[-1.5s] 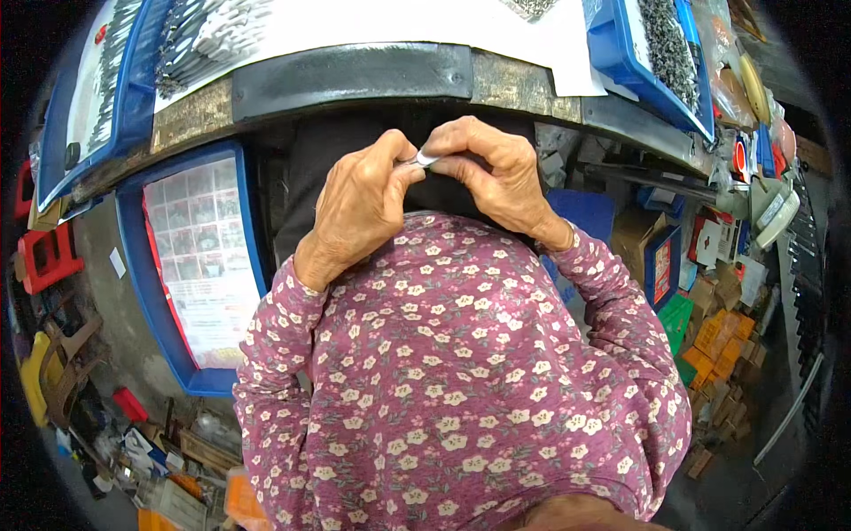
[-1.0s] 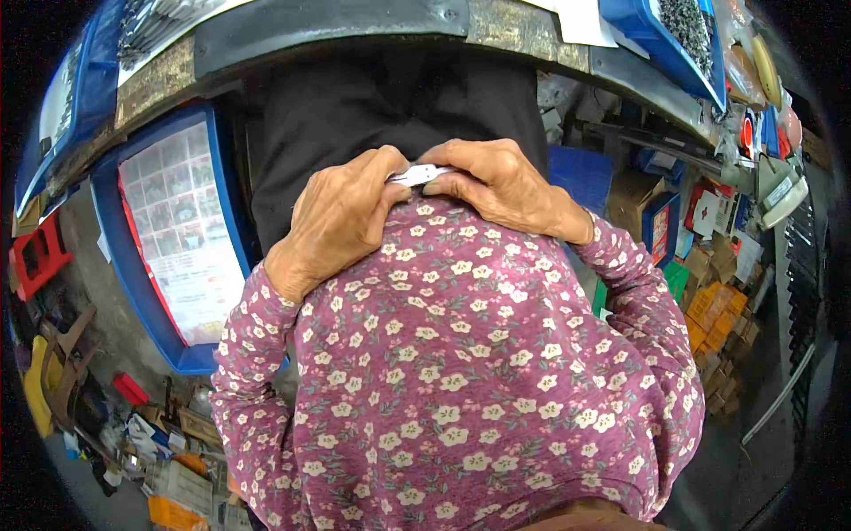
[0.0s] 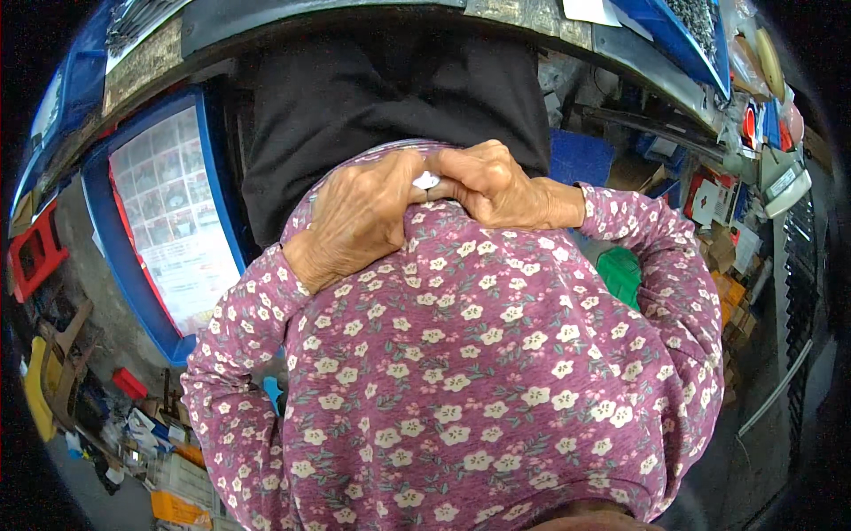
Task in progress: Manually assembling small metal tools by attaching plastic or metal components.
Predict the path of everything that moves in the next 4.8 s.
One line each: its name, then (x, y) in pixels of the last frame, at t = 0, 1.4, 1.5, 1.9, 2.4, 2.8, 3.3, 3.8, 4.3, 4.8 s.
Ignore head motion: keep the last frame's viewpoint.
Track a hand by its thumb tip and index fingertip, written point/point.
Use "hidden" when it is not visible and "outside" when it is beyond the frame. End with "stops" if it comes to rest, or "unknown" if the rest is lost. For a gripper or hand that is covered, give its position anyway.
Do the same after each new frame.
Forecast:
metal drawing compass with white head: (424, 181) (428, 106) (428, 92) (420, 59) (424, 27) outside outside outside outside outside
left hand: (421, 193)/(416, 170) (416, 120)/(411, 108) (415, 103)/(412, 92) (409, 68)/(410, 60) (422, 41)/(418, 33) outside outside outside outside outside
right hand: (433, 193)/(444, 182) (502, 39)/(486, 41) outside outside outside outside outside outside outside outside

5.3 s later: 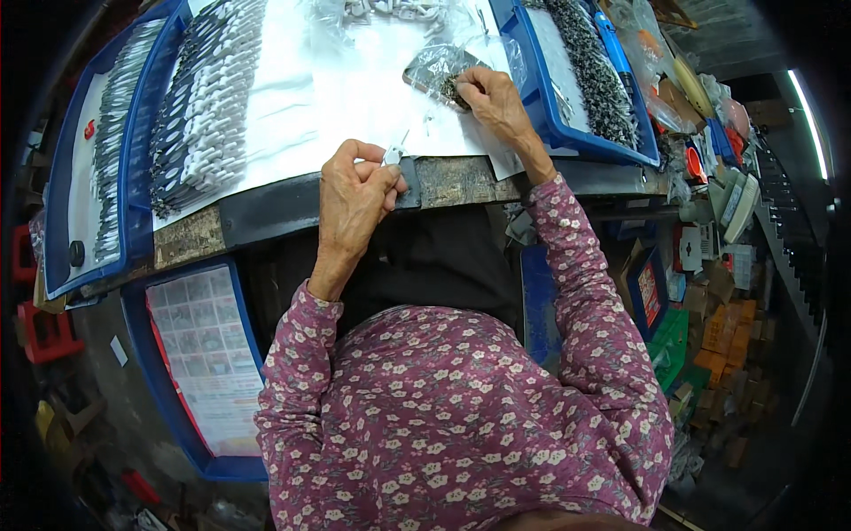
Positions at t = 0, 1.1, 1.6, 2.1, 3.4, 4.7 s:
metal drawing compass with white head: (391, 158) (394, 160) (396, 161) (398, 163) (378, 185) (201, 159)
left hand: (396, 163)/(389, 160) (398, 169)/(389, 167) (397, 172)/(391, 169) (399, 173)/(391, 169) (381, 185)/(376, 195) (150, 154)/(149, 131)
right hand: (462, 87)/(463, 90) (414, 148)/(417, 144) (415, 152)/(418, 148) (418, 152)/(422, 151) (388, 170)/(377, 177) (237, 144)/(228, 136)

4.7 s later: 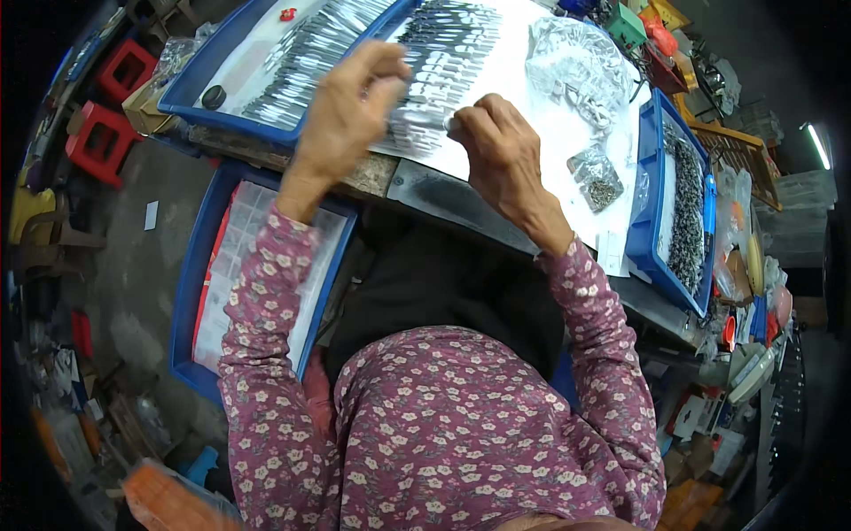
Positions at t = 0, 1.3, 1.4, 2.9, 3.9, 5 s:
metal drawing compass with white head: (432, 119) (414, 108) (414, 108) hidden hidden hidden
pointed metal compass leg: hidden hidden hidden hidden (472, 145) (477, 240)
left hand: (403, 81)/(406, 64) (277, 94)/(289, 84) (276, 96)/(288, 86) (249, 77)/(259, 70) (435, 136)/(441, 131) (474, 204)/(484, 211)
right hand: (458, 131)/(462, 121) (458, 117)/(452, 105) (464, 121)/(459, 109) (672, 219)/(671, 212) (654, 216)/(655, 212) (690, 208)/(693, 208)

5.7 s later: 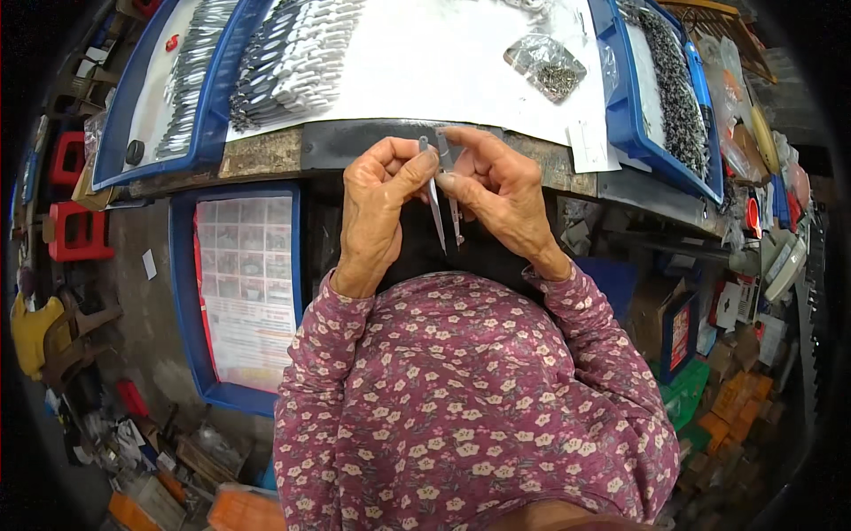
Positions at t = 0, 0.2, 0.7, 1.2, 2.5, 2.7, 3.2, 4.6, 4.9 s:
pointed metal compass leg: (433, 199) (441, 207) (442, 205) (443, 226) (446, 158) (451, 162) (459, 169) (447, 152) (448, 161)
metal compass leg with lead holder: (451, 190) (450, 198) (447, 203) (449, 224) (451, 157) (456, 161) (464, 168) (450, 154) (452, 163)
white plastic compass head: hidden hidden hidden hidden hidden hidden hidden (483, 133) (475, 151)
left hand: (430, 156)/(429, 154) (435, 160)/(433, 159) (437, 158)/(434, 166) (449, 184)/(447, 187) (455, 159)/(452, 159) (459, 164)/(456, 162) (467, 174)/(464, 173) (454, 156)/(449, 150) (456, 169)/(451, 162)
right hand: (444, 179)/(445, 135) (445, 185)/(443, 143) (445, 186)/(441, 148) (461, 176)/(451, 172) outside outside outside (511, 116)/(498, 119) (498, 137)/(489, 137)

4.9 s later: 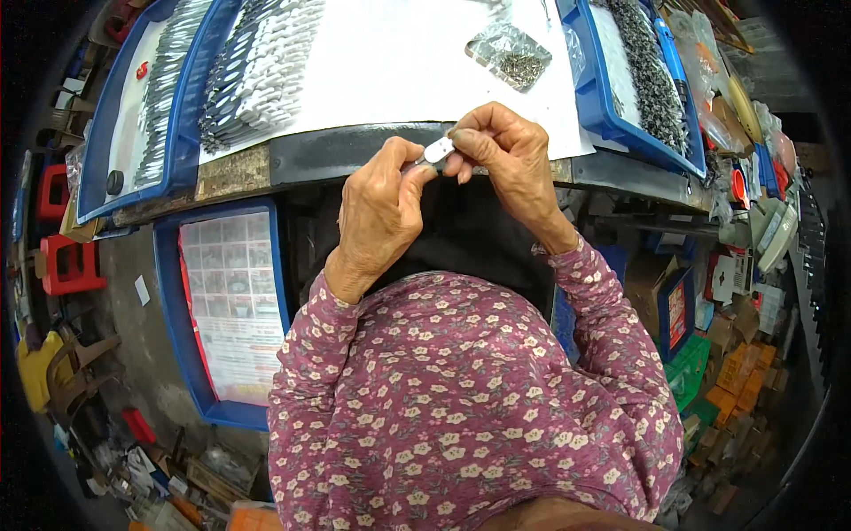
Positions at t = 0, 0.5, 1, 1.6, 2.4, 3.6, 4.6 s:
white plastic compass head: (439, 150) (443, 259) (455, 314) (460, 317) (454, 311) (457, 309) (451, 288)
left hand: (422, 170)/(416, 164) (424, 271)/(428, 256) (441, 326)/(440, 315) (448, 325)/(445, 314) (444, 318)/(442, 307) (450, 319)/(444, 310) (444, 293)/(439, 290)
right hand: (460, 134)/(453, 135) (453, 268)/(445, 251) (461, 326)/(455, 309) (467, 320)/(477, 320) (457, 317)/(458, 309) (465, 314)/(461, 309) (456, 295)/(454, 283)

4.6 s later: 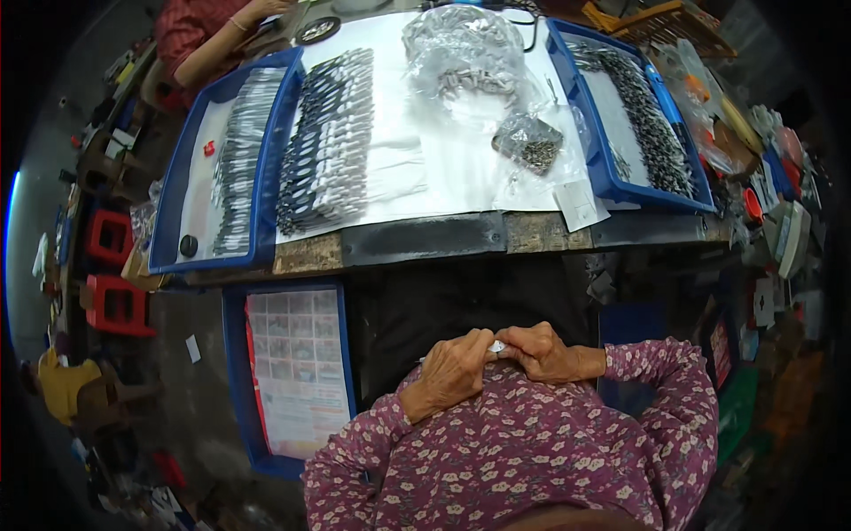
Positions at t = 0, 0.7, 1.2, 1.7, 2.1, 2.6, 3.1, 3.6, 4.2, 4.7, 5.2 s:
white plastic compass head: (497, 346) (475, 263) (462, 221) (457, 209) (465, 197) (504, 224) (515, 261) (514, 264) (515, 262) (510, 258) (500, 243)
left hand: (491, 351)/(487, 348) (465, 272)/(462, 269) (452, 236)/(449, 230) (450, 221)/(446, 215) (459, 208)/(453, 204) (495, 233)/(492, 223) (507, 268)/(506, 260) (505, 270)/(505, 262) (503, 269)/(504, 261) (501, 265)/(500, 255) (492, 252)/(489, 244)
right hand: (502, 352)/(500, 342) (553, 174)/(551, 173) (535, 147)/(535, 142) (538, 147)/(539, 147) (540, 149)/(540, 148) (516, 231)/(506, 213) (520, 270)/(515, 253) (520, 273)/(516, 257) (522, 268)/(517, 256) (546, 155)/(547, 152) (542, 147)/(543, 146)

